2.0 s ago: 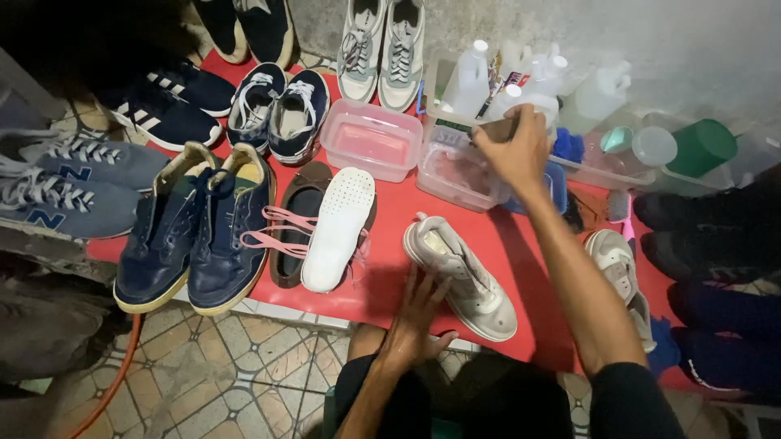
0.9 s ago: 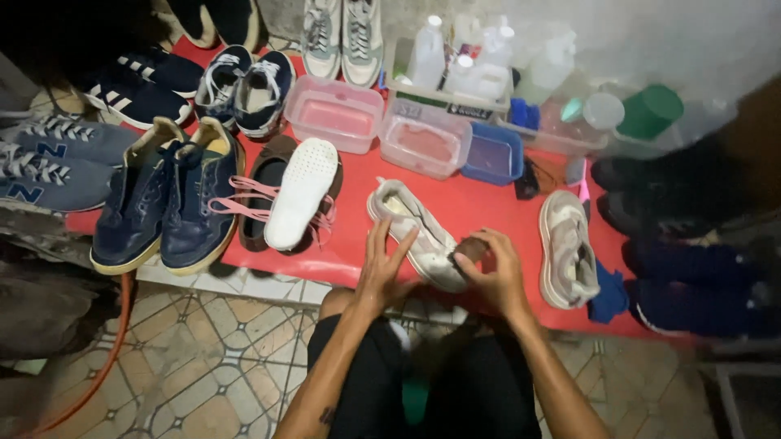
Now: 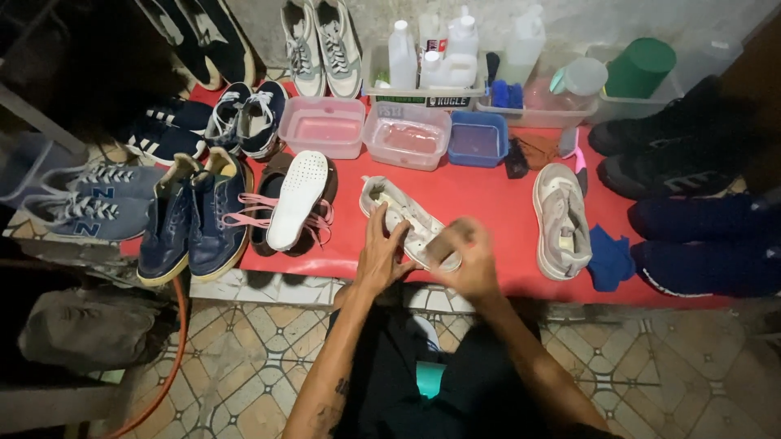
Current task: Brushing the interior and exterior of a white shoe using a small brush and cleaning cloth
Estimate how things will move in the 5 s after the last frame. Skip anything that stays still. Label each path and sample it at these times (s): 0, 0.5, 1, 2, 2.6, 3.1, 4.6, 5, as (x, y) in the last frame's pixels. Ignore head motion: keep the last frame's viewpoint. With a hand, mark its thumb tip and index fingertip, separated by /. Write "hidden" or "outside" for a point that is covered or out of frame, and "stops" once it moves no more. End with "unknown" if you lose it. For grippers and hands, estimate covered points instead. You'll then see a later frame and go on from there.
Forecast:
small brown scrub brush: (444, 245) (439, 258) (447, 263) (456, 242) (445, 249) (455, 238) (447, 257) (473, 244)
left hand: (417, 265)/(411, 223) (415, 266)/(410, 227) (415, 269)/(408, 227) (415, 270)/(409, 228) (418, 226)/(417, 199) stops
right hand: (426, 266)/(438, 234) (417, 288)/(432, 248) (434, 289)/(436, 258) (438, 259)/(450, 234) (422, 270)/(435, 250) (431, 250)/(449, 229) (432, 284)/(439, 260) (449, 262)/(465, 241)

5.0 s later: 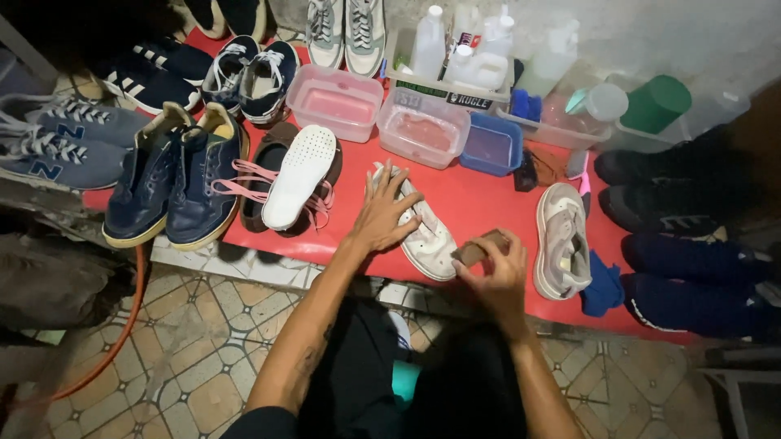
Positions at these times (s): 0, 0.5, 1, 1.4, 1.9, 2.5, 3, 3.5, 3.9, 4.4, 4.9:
small brown scrub brush: (480, 249) (458, 264) (459, 261) (436, 262) (443, 255) (454, 253) (463, 245) (445, 256) (461, 247) (431, 262) (431, 275)
right hand: (453, 264)/(472, 244) (435, 285)/(448, 256) (431, 284)/(451, 252) (413, 289)/(425, 259) (417, 266)/(438, 250) (426, 275)/(446, 249) (443, 266)/(457, 236) (428, 286)/(442, 246) (433, 260)/(456, 238) (411, 277)/(424, 257) (413, 297)/(420, 270)

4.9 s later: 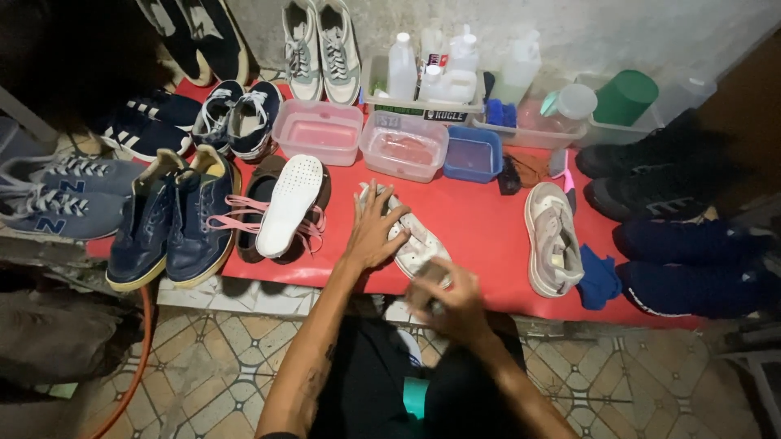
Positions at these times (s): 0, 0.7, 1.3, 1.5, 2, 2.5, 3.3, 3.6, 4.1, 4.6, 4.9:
small brown scrub brush: (426, 285) (473, 264) (459, 264) (437, 275) (432, 272) (435, 265) (448, 260) (441, 264) (444, 261) stops
left hand: (411, 231)/(411, 211) (410, 230)/(410, 210) (411, 230)/(410, 209) (410, 231)/(410, 209) (411, 230)/(411, 209) (412, 229)/(410, 208) (407, 235)/(408, 195) (406, 236)/(408, 197) (411, 230)/(406, 197) (407, 232)/(402, 210) (407, 234)/(402, 211)
right hand: (412, 309)/(415, 282) (448, 286)/(464, 257) (439, 285)/(454, 255) (418, 302)/(431, 270) (409, 286)/(422, 266) (408, 280)/(429, 262) (425, 276)/(443, 256) (419, 280)/(436, 258) (427, 286)/(438, 254) stops

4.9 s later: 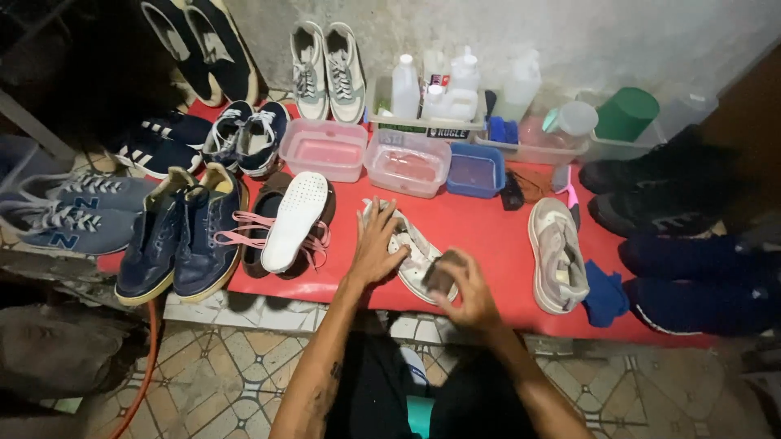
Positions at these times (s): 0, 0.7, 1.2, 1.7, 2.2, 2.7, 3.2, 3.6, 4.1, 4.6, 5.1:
small brown scrub brush: (442, 273) (438, 280) (429, 288) (424, 291) (446, 275) (436, 281) (441, 298) (471, 286) (466, 280) (444, 277) (441, 283)
right hand: (429, 299)/(437, 267) (415, 299)/(430, 274) (410, 308)/(423, 285) (403, 310)/(415, 287) (422, 292)/(439, 273) (414, 305)/(429, 279) (428, 327)/(434, 294) (456, 301)/(468, 277) (444, 296)/(461, 273) (421, 293)/(438, 276) (420, 303)/(434, 279)

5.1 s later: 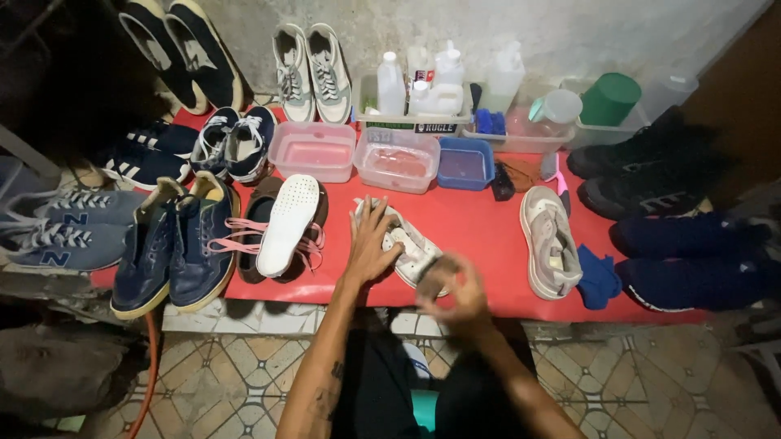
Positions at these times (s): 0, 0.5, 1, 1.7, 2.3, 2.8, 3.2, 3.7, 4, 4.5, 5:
small brown scrub brush: (437, 278) (443, 264) (448, 259) (441, 269) (431, 273) (422, 284) (424, 281) (437, 279) (452, 281) (450, 294) (442, 302)
right hand: (417, 298)/(430, 274) (433, 288)/(442, 253) (440, 277)/(448, 246) (436, 294)/(436, 256) (427, 302)/(424, 261) (409, 288)/(427, 258) (406, 300)/(419, 272) (418, 298)/(431, 268) (433, 296)/(455, 267) (439, 306)/(456, 285) (424, 321)/(446, 297)

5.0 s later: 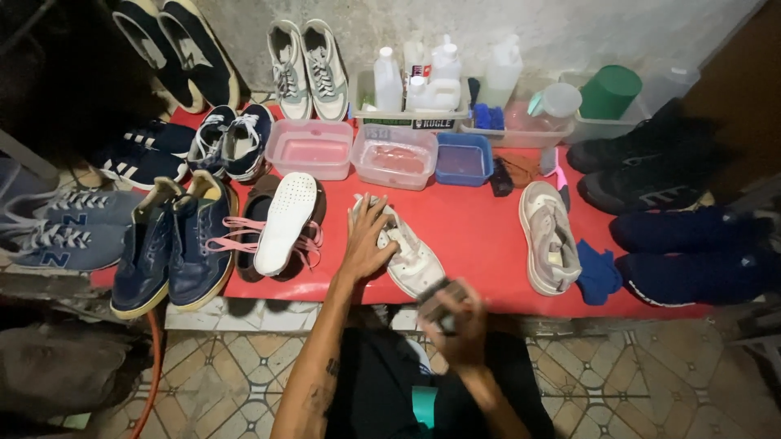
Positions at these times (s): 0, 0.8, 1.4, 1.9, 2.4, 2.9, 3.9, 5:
small brown scrub brush: (441, 299) (431, 280) (438, 273) (444, 270) (437, 271) (442, 284) (460, 294) (429, 288)
left hand: (393, 245)/(393, 231) (395, 246)/(395, 231) (398, 244)/(397, 222) (397, 244)/(397, 222) (397, 245)/(397, 223) (394, 243)/(395, 226) (394, 243)/(390, 228) (409, 257)/(401, 225)
right hand: (422, 318)/(444, 294) (410, 291)/(431, 278) (415, 287)/(434, 260) (416, 281)/(440, 262) (412, 286)/(434, 259) (416, 296)/(448, 280) (442, 298)/(444, 304) (412, 312)/(430, 278)

